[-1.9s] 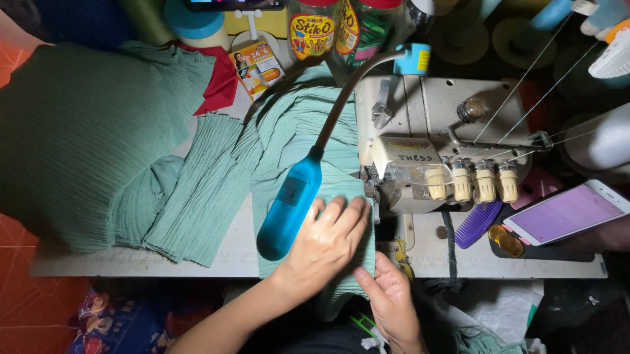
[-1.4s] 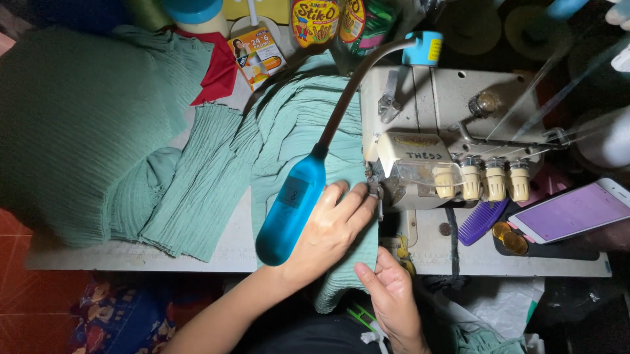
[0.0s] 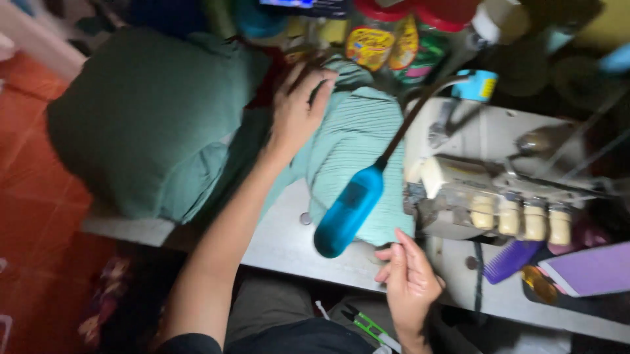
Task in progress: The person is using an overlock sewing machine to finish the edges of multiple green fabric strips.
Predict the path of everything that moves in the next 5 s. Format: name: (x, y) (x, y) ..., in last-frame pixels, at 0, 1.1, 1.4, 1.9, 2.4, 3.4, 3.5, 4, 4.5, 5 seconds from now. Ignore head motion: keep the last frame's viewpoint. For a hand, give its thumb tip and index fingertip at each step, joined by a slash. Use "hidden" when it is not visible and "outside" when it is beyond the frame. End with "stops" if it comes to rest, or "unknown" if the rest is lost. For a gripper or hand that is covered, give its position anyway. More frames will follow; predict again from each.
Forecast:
green pleated fabric panel: (352, 152) (359, 151) (359, 151) (359, 151) (359, 151) (359, 151) (359, 151) (359, 151) (359, 151) (360, 133)
green fabric strip: hidden (311, 279) (320, 245) (326, 263) (378, 261) (374, 229) (374, 229) (367, 230) (366, 222) (359, 206)
left hand: (327, 79)/(334, 77) (330, 252)/(339, 257) (295, 211)/(313, 240) (245, 208)/(289, 246) (386, 254)/(390, 257) (391, 219)/(380, 222) (391, 218)/(380, 222) (376, 212)/(394, 214) (378, 207)/(399, 207) (375, 205)/(395, 198)
right hand: (397, 248)/(398, 231) (322, 310)/(336, 238) (351, 266)/(314, 269) (360, 267)/(362, 257) (407, 256)/(407, 252) (437, 258)/(431, 248) (429, 253)/(420, 241) (428, 247)/(405, 234) (425, 244)/(405, 230) (431, 235)/(407, 221)

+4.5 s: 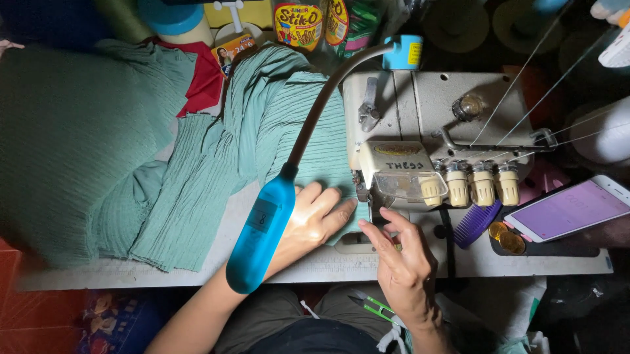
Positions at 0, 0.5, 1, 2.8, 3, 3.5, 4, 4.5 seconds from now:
green pleated fabric panel: (313, 136) (308, 121) (314, 123) (313, 118) stops
green fabric strip: (325, 218) (318, 201) (317, 179) hidden hidden hidden hidden hidden
green pleated fabric panel: (69, 143) (69, 143) (69, 143) (63, 142) (44, 113) (236, 228) (323, 226) (326, 222)
left hand: (330, 202)/(351, 198) (332, 197)/(350, 188) (324, 137)/(332, 94) (155, 123)/(140, 125) (1, 118)/outside (271, 221)/(284, 210) (344, 245)/(347, 209) (318, 220)/(330, 191)
right hand: (388, 229)/(363, 221) (392, 220)/(364, 211) (387, 235)/(373, 223) (215, 311)/(204, 311) (187, 265)/(191, 213) (285, 280)/(281, 273) (326, 274)/(322, 257) (346, 267)/(342, 245)

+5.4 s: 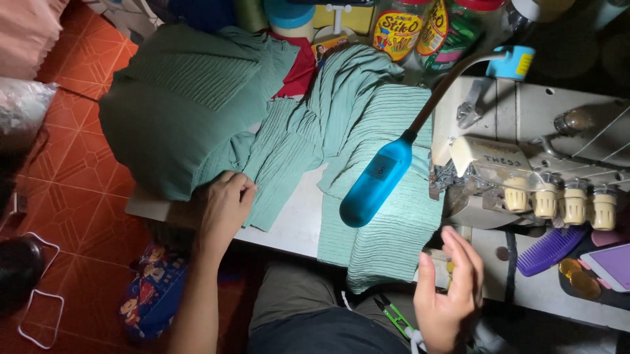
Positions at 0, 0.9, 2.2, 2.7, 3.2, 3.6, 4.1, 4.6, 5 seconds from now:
green pleated fabric panel: (384, 211) (384, 211) (394, 197) (392, 198) (391, 201) (387, 204) (388, 205) (387, 195) (397, 183)
green fabric strip: (278, 165) (369, 216) (397, 226) (398, 223) (397, 226) (399, 230) (399, 235) (404, 219) (411, 198)
left hand: (250, 187)/(247, 194) (330, 178)/(335, 177) (424, 186)/(405, 193) (424, 179)/(415, 179) (422, 196)/(410, 200) (418, 204)/(425, 199) (422, 209)/(434, 203) (420, 183)/(425, 150) (419, 130)/(418, 101)
right hand: (425, 254)/(444, 237) (427, 252)/(422, 240) (401, 247)/(398, 232) (406, 238)/(404, 226) (408, 240)/(405, 228) (408, 243)/(407, 244) (411, 248)/(409, 238) (412, 250)/(434, 229) (410, 248)/(417, 231)

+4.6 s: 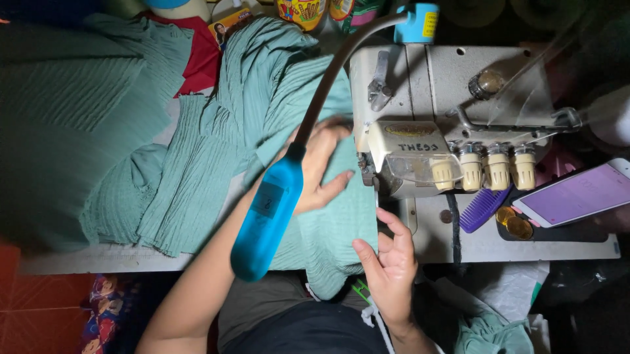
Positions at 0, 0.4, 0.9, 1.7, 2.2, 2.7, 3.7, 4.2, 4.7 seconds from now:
green pleated fabric panel: (320, 192) (326, 178) (306, 139) (309, 128) stops
green fabric strip: (345, 211) (347, 188) (326, 136) (319, 133) hidden hidden hidden hidden hidden
green fabric strip: (189, 177) (189, 177) (189, 177) (189, 177) (320, 232) (326, 212) (340, 204) (340, 204) (327, 192)
left hand: (350, 174)/(348, 137) (341, 111)/(333, 79) (293, 37)/(293, 35) (174, 154)/(178, 158) (314, 227)/(316, 220) (303, 229)/(324, 183) (357, 179)/(347, 182) (353, 183)/(351, 182) (347, 180)/(358, 178)
right hand: (357, 243)/(376, 216) (355, 241)/(360, 221) (365, 217)/(363, 199) (346, 263)/(340, 250) (338, 282)/(335, 261) (339, 254)/(333, 238) (421, 214)/(416, 202) (398, 206)/(371, 198) (398, 205)/(370, 198)

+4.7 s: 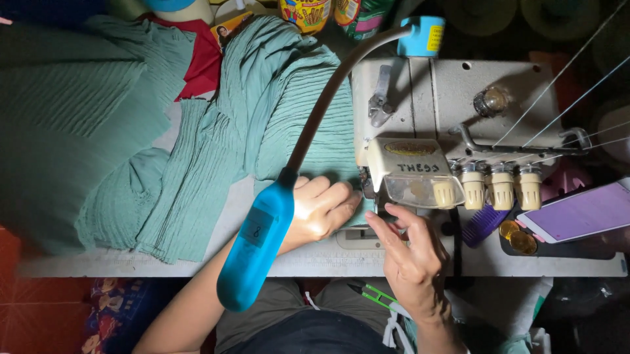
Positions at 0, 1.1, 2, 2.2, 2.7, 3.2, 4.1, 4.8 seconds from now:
green pleated fabric panel: (310, 133) (306, 136) (294, 124) (294, 124) (294, 124) (294, 124) (308, 102) (302, 112)
green fabric strip: (325, 206) (277, 213) (277, 213) (277, 213) (277, 213) hidden hidden hidden
green pleated fabric panel: (64, 118) (64, 118) (64, 118) (57, 133) (198, 329) (272, 267) (298, 251) (327, 241)
left hand: (345, 197)/(356, 195) (301, 105)/(311, 83) (104, 116)/(71, 101) (67, 97)/(59, 107) unknown
right hand: (396, 222)/(368, 215) (364, 255)/(356, 249) (243, 289)/(221, 284) (222, 288)/(191, 294) (199, 239)/(161, 272) (342, 265)/(341, 224) (328, 251)/(324, 228) (342, 253)/(336, 230)

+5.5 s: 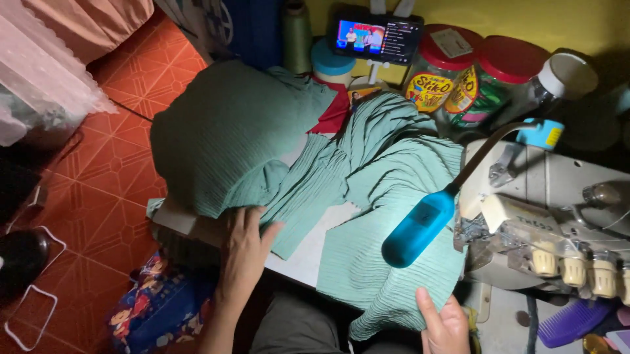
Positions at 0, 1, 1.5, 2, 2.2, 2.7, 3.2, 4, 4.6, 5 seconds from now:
green pleated fabric panel: (389, 258) (452, 262) (452, 262) (452, 262) (452, 262) (428, 264) (429, 256) stops
green fabric strip: (303, 197) (391, 276) (407, 271) (429, 255) (444, 270) (426, 280) (431, 279) stops
left hand: (281, 227)/(266, 212) (405, 284)/(413, 270) (399, 221)/(420, 209) (411, 248)/(399, 202) (460, 266)/(446, 263) (444, 248)/(433, 248) (455, 237)/(438, 241) (454, 240)/(444, 241) (441, 270)/(434, 252) (441, 237)/(432, 242)
right hand: (421, 290)/(422, 265) (421, 294)/(423, 275) (388, 326)/(378, 321) (456, 280)/(452, 271) (473, 285)/(465, 275) (404, 310)/(404, 288) (413, 305)/(414, 284) stops

